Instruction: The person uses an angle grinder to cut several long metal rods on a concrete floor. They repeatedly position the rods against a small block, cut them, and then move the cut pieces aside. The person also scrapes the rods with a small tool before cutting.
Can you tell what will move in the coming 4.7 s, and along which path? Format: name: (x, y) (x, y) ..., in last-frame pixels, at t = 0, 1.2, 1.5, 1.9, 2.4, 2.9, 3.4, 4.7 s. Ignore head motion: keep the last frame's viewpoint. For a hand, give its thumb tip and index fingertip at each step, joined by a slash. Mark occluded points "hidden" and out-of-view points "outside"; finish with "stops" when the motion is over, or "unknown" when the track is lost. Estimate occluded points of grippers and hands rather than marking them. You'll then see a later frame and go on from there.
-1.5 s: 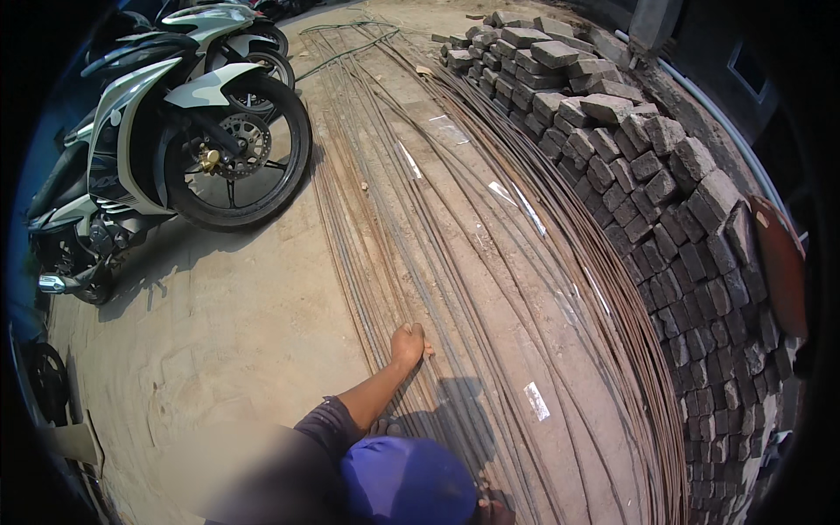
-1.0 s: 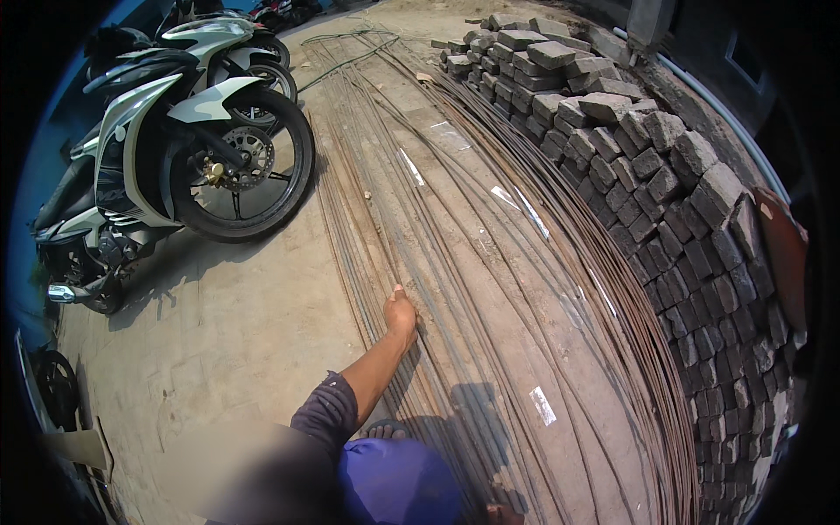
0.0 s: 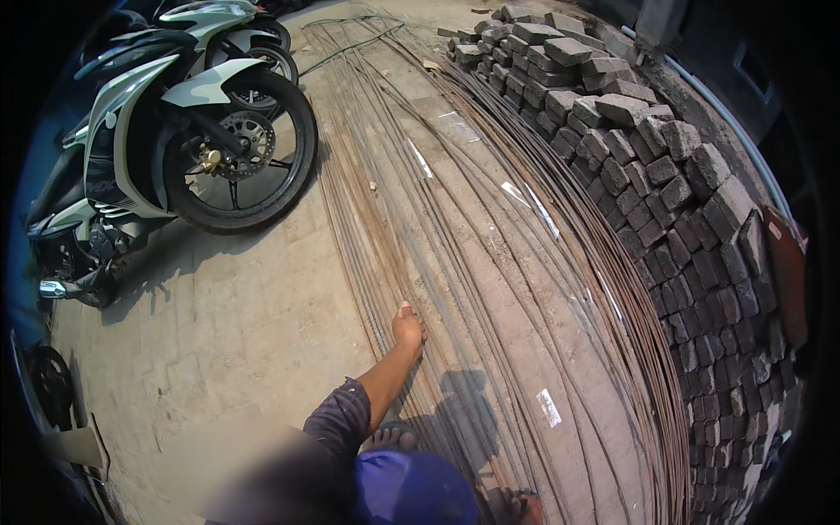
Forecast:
bunch of long rusty steel rods: (428, 361) (466, 466) (452, 445) (429, 367) (429, 361) (429, 365) (443, 415) (448, 455)
left hand: (404, 302)/(416, 313) (389, 285)/(393, 296) (392, 289)/(395, 302) (411, 306)/(417, 320) (414, 307)/(418, 322) (413, 307)/(416, 321) (441, 366)/(446, 380) (402, 359)/(408, 375)
right hand: (513, 500)/(516, 498) (489, 492)/(491, 491) (485, 488)/(482, 488) (504, 494)/(501, 491) (504, 496)/(496, 490) (500, 492)/(496, 493) (479, 503)/(494, 500) (490, 515)/(496, 516)

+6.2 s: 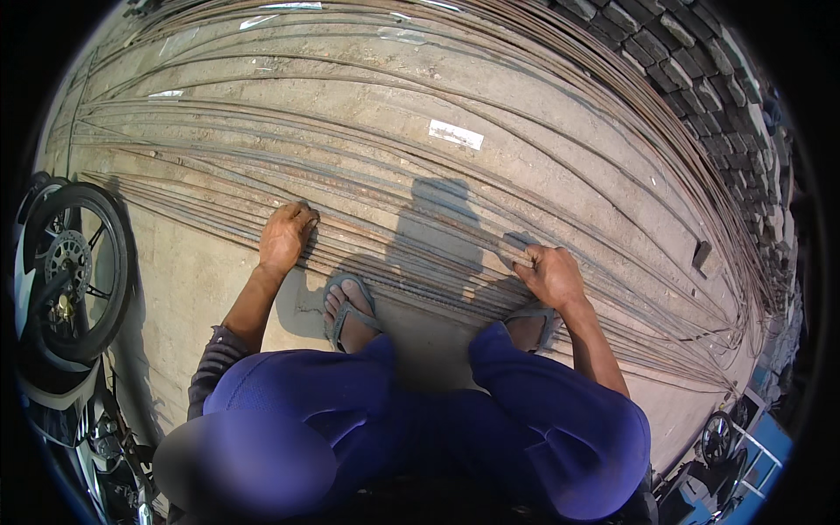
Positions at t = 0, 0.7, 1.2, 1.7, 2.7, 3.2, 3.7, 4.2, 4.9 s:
bunch of long rusty steel rods: (413, 240) (442, 249) (439, 234) (365, 206) (365, 244) (414, 252) (432, 262) (359, 223) (329, 202)
left hand: (315, 225)/(314, 213) (315, 224)/(316, 210) (321, 218)/(311, 210) (352, 221)/(343, 213) (313, 223)/(321, 226) (301, 218)/(306, 223) (281, 206)/(291, 204) (279, 202)/(288, 198) (246, 177)/(253, 175)
right hand: (517, 268)/(528, 262) (483, 271)/(500, 261) (478, 260)/(500, 251) (505, 260)/(530, 260) (492, 285)/(510, 276) (473, 289)/(493, 279) (468, 278)/(488, 270) (491, 280)/(509, 267) (506, 269)/(532, 263)

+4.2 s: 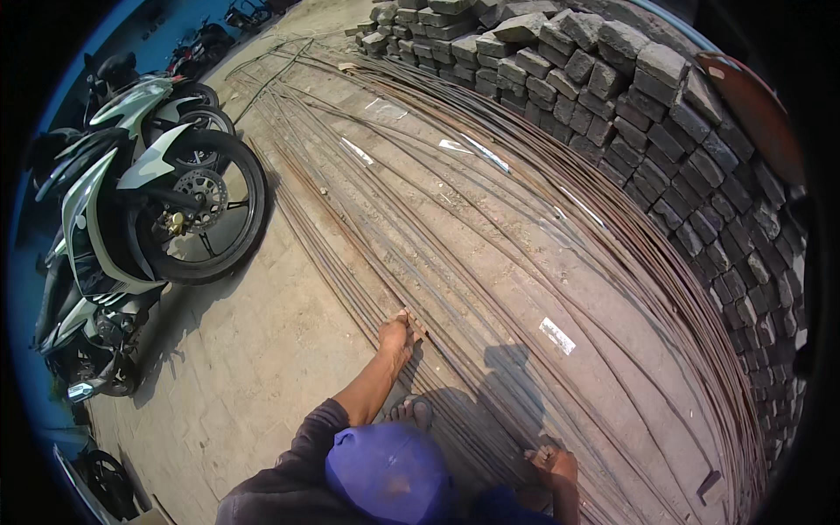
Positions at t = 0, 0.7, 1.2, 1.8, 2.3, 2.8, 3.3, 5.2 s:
bunch of long rusty steel rods: (453, 365) (442, 337) (454, 319) (420, 341) (419, 342) (413, 338) (416, 337) (406, 347)
left hand: (400, 310)/(408, 311) (390, 274)/(396, 278) (396, 249)/(402, 251) (380, 291)/(384, 290) (381, 291)/(387, 290) (369, 285)/(377, 284) (369, 283)/(378, 285) (368, 287)/(365, 294)
right hand: (525, 456)/(543, 451) (540, 452)/(562, 456) (560, 446)/(579, 454) (524, 451)/(540, 452) stops

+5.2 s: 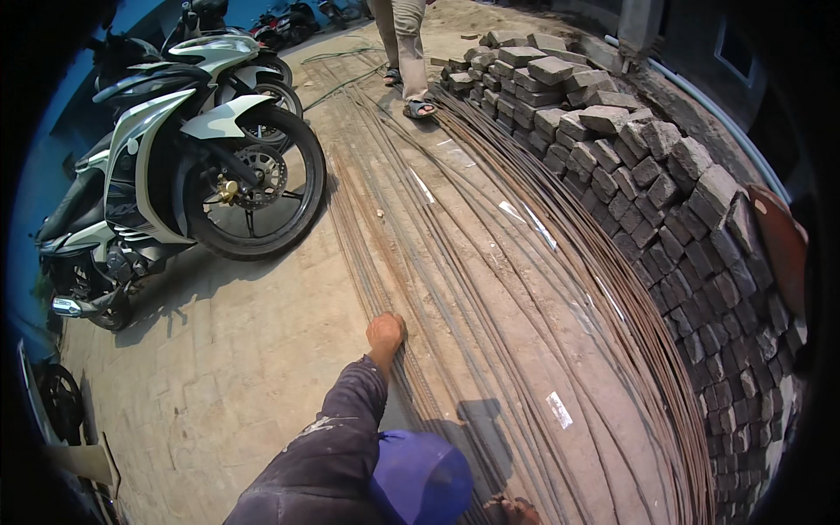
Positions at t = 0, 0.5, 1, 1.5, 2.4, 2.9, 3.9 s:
bunch of long rusty steel rods: (417, 381) (456, 463) (473, 458) (492, 465) (533, 512) (533, 512) (469, 454)
left hand: (398, 314)/(392, 319) (423, 299)/(412, 300) (427, 301)/(417, 296) (444, 305)/(438, 296) outside (455, 430)/(460, 426) (468, 437)/(483, 433)
right hand: (504, 503)/(513, 504) (486, 501)/(502, 495) (496, 499)/(503, 491) (508, 508)/(513, 503) outside/(540, 520) outside outside

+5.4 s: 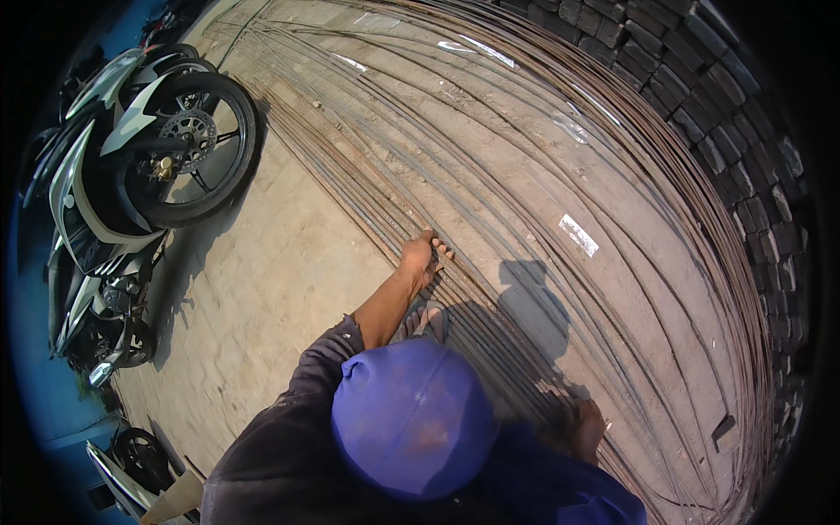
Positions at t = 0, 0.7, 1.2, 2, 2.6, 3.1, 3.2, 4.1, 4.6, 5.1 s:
bunch of long rusty steel rods: (483, 308) (500, 309) (461, 285) (462, 275) (464, 283) (463, 296) (461, 289) (468, 295) (471, 307) (474, 317)
left hand: (430, 225)/(440, 240) (427, 232)/(429, 241) (438, 233)/(443, 242) (442, 221)/(448, 233) (449, 220)/(454, 231) (458, 275)/(467, 262) (462, 280)/(470, 267) (466, 284)/(474, 268) (463, 279)/(473, 269) (460, 279)/(468, 271)
right hand: (566, 411)/(577, 407) (572, 392)/(579, 389) (574, 390)/(583, 384) (572, 398)/(581, 391) (566, 374)/(587, 390) (566, 376)/(580, 376) (566, 377)/(585, 385) (563, 381)/(580, 375) (564, 384)/(583, 388) (563, 386)/(580, 397)

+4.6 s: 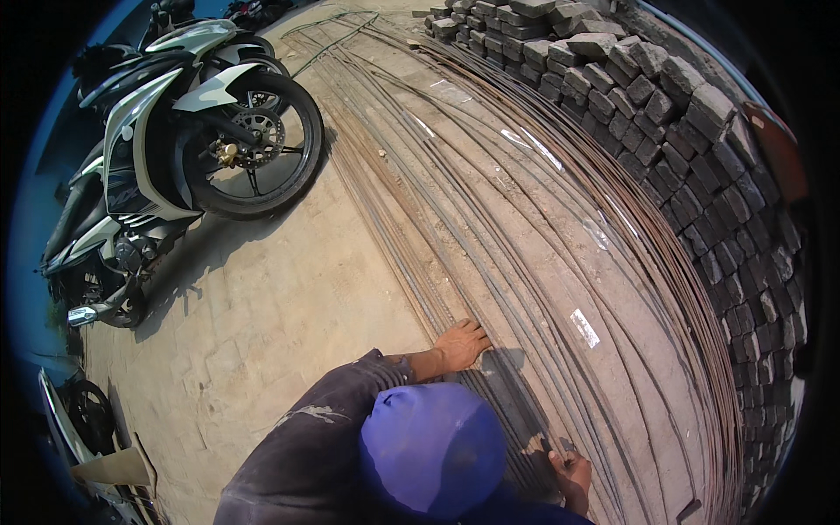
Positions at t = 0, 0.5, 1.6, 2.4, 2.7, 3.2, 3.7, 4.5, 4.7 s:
bunch of long rusty steel rods: (493, 370) (491, 379) (486, 355) (469, 328) (469, 323) (469, 324) (464, 319) (498, 386) (497, 397)
left hand: (477, 349)/(487, 342) (475, 348)/(482, 343) (481, 353)/(484, 351) (448, 297)/(453, 295) (445, 292)/(451, 289) (440, 287)/(449, 284) (436, 281)/(441, 273) (438, 256)/(421, 239) (427, 243)/(410, 228)
right hand: (549, 455)/(563, 462) (548, 456)/(561, 469) (548, 449)/(559, 452) (550, 449)/(559, 451) (550, 449)/(558, 450) (548, 452)/(556, 450) (547, 451)/(554, 447) (537, 446)/(544, 446) (527, 442)/(536, 438)

